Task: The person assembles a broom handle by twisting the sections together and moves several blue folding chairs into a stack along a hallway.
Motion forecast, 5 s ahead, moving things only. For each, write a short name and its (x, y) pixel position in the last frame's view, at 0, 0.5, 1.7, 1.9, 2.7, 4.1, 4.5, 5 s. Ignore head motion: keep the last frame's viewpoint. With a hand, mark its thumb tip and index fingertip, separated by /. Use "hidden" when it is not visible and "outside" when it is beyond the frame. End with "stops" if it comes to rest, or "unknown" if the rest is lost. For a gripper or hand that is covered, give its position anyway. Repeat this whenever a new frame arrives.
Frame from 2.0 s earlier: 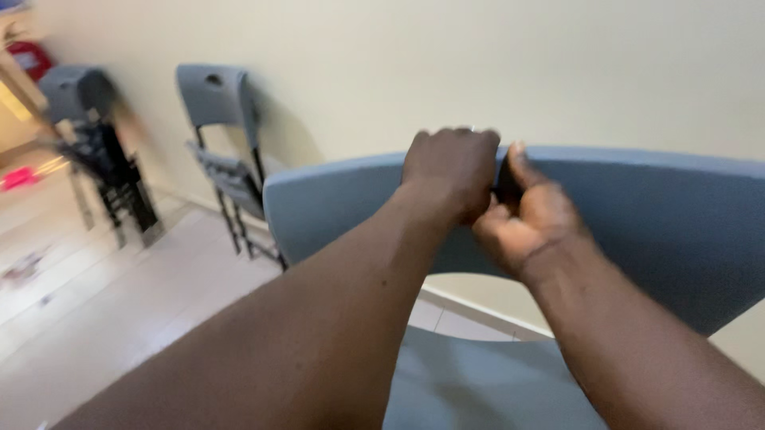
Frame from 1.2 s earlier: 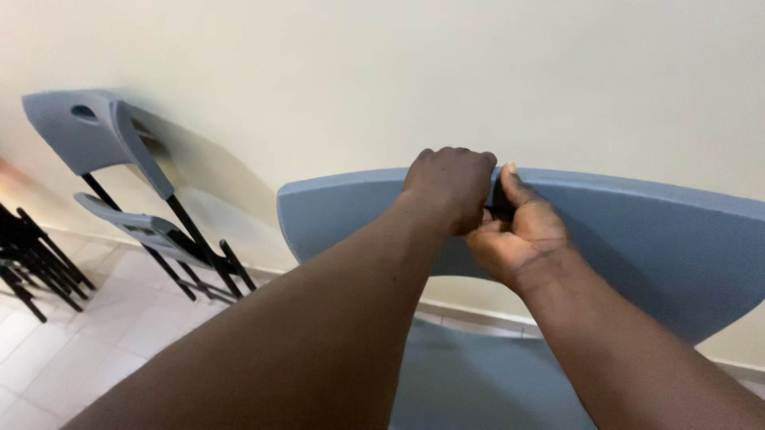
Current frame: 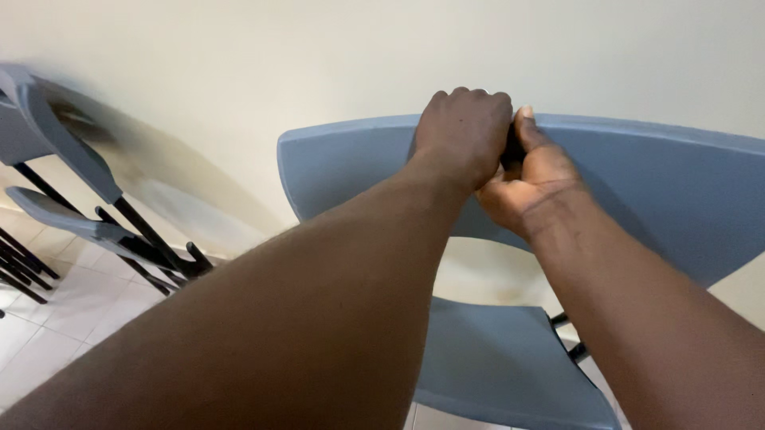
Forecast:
blue folding chair: (502, 263) (428, 204) (335, 101) (330, 100) (356, 65) (422, 86) stops
left hand: (497, 146)/(491, 138) (442, 130)/(438, 124) (375, 56)/(367, 45) (373, 54)/(371, 43) (370, 53)/(380, 45) (403, 18)/(408, 16) (411, 16)/(414, 8) (442, 12)/(441, 3)
right hand: (534, 112)/(513, 115) (475, 92)/(460, 101) outside/(385, 31) (378, 24)/(374, 50) outside/(397, 21) (387, 217)/(411, 218) (399, 227)/(405, 231) (405, 216)/(404, 212)

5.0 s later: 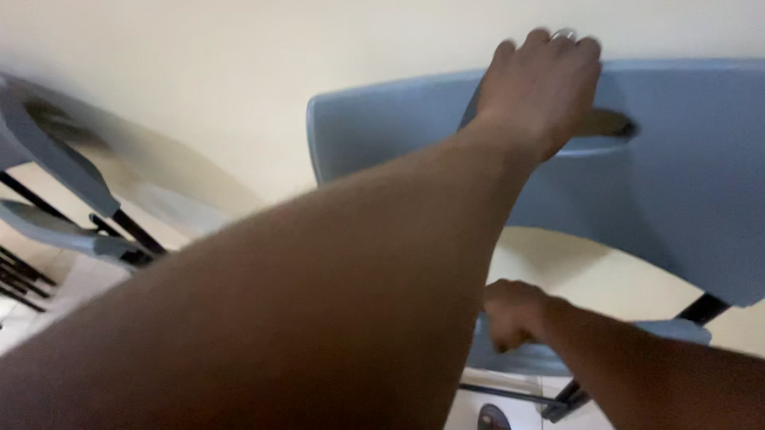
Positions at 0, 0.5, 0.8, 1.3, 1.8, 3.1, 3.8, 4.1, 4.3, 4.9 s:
blue folding chair: (562, 227) (621, 266) (659, 266) (625, 278) stops
left hand: (578, 96)/(573, 80) (674, 132)/(644, 113) (723, 121)/(686, 107) (556, 214)/(561, 209) (548, 93)/(538, 123) unknown
right hand: (503, 349)/(496, 332) (504, 337)/(500, 320) (527, 327)/(527, 311) (536, 297)/(542, 291) (499, 150)/(476, 166) unknown

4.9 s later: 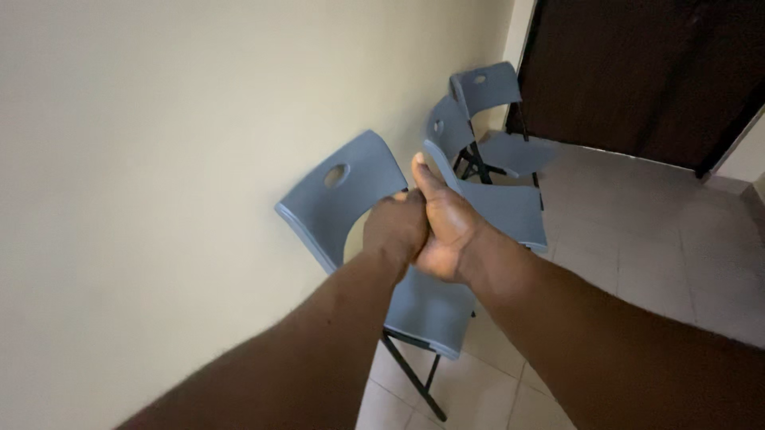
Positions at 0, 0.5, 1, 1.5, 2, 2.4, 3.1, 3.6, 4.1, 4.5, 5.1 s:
blue folding chair: (377, 257) (377, 257) (394, 329) (381, 355) (388, 346) (385, 301) (357, 259) (149, 389) outside hidden hidden
left hand: (415, 187)/(413, 212) (398, 190)/(385, 207) (311, 240)/(294, 249) (282, 276)/(262, 277) (308, 288)/(290, 283) (387, 212)/(363, 229) (356, 167)/(330, 170) outside unknown
right hand: (423, 154)/(388, 179) (394, 159)/(352, 190) (354, 171)/(341, 224) (359, 199)/(346, 250) (353, 203)/(339, 259) (380, 154)/(341, 192) (358, 100)/(317, 144) outside unknown

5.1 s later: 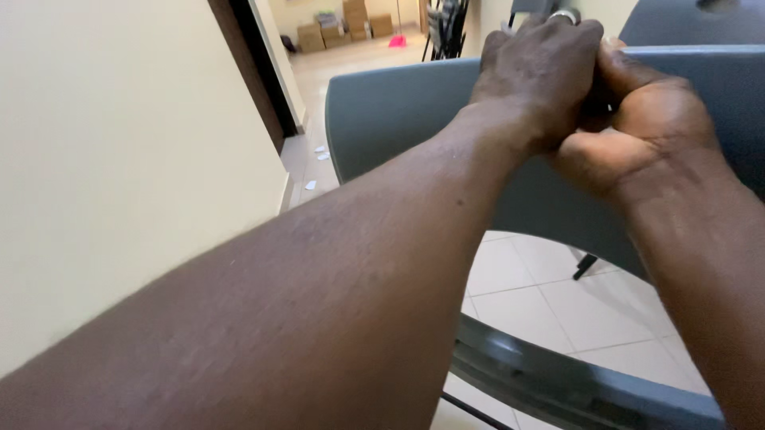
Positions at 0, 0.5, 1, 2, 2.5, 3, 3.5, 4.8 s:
blue folding chair: (562, 233) (540, 208) (526, 185) (578, 155) (566, 120) (540, 70) (540, 73) (545, 53)
left hand: (580, 121)/(584, 60) (562, 111)/(569, 62) (562, 98)/(579, 60) (607, 88)/(627, 72) (598, 60)/(604, 58) (570, 15)/(586, 9) (574, 19)/(585, 14) (612, 7)/(612, 22)
right hand: (612, 39)/(582, 28) (581, 55)/(563, 57) (583, 56)/(573, 50) (639, 59)/(631, 66) (630, 45)/(623, 52) outside/(590, 3) outside/(584, 8) outside/(611, 7)

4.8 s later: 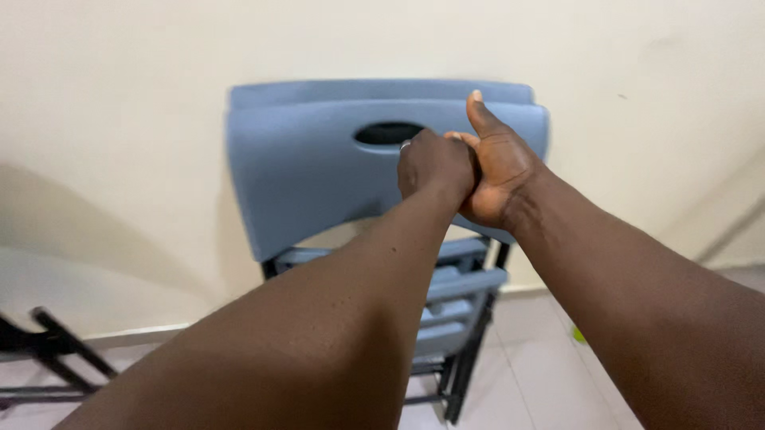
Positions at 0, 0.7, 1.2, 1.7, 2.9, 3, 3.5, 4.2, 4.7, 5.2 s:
broom with green head and red grip: (735, 229) (735, 229) (735, 229) (735, 229) (735, 229) (735, 229) outside outside outside (651, 191)
left hand: (456, 144)/(447, 154) (651, 141)/(643, 173) outside outside (646, 132)/(605, 148) (641, 134)/(593, 144) (650, 146)/(604, 124) (626, 188)/(605, 178) (612, 172)/(599, 165) (570, 212)/(561, 212)
right hand: (478, 90)/(435, 137) (726, 109)/(642, 146) outside outside outside/(693, 123) outside/(680, 122) (700, 92)/(669, 96) outside outside (715, 183)/(674, 157)

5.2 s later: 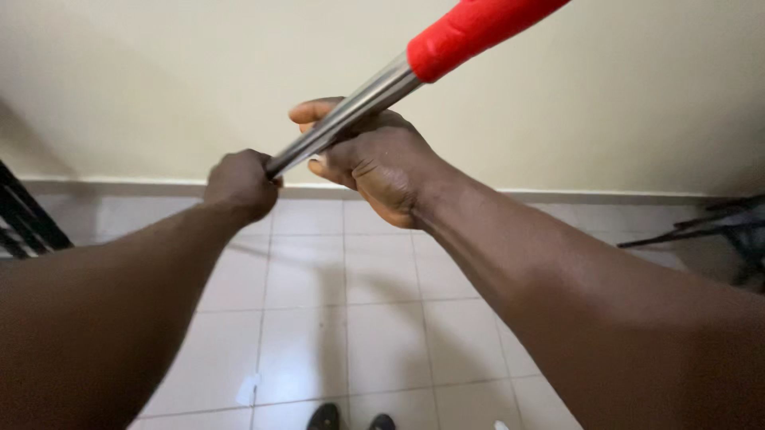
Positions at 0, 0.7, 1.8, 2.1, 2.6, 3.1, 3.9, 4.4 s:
broom with green head and red grip: (275, 168) (329, 197) (304, 257) (364, 248) (254, 243) (280, 285) (312, 294) (192, 355)
left hand: (284, 181)/(283, 179) (327, 202)/(324, 199) (304, 262)/(295, 265) (353, 257)/(345, 258) (250, 249)/(246, 248) (275, 293)/(264, 291) (298, 299)/(290, 305) (190, 356)/(185, 359)
right hand: (327, 169)/(297, 123) (385, 185)/(374, 207) (366, 233)/(356, 259) (369, 241)/(364, 270) (319, 247)/(315, 280) (345, 267)/(345, 295) (417, 340)/(393, 327) (255, 396)/(260, 375)

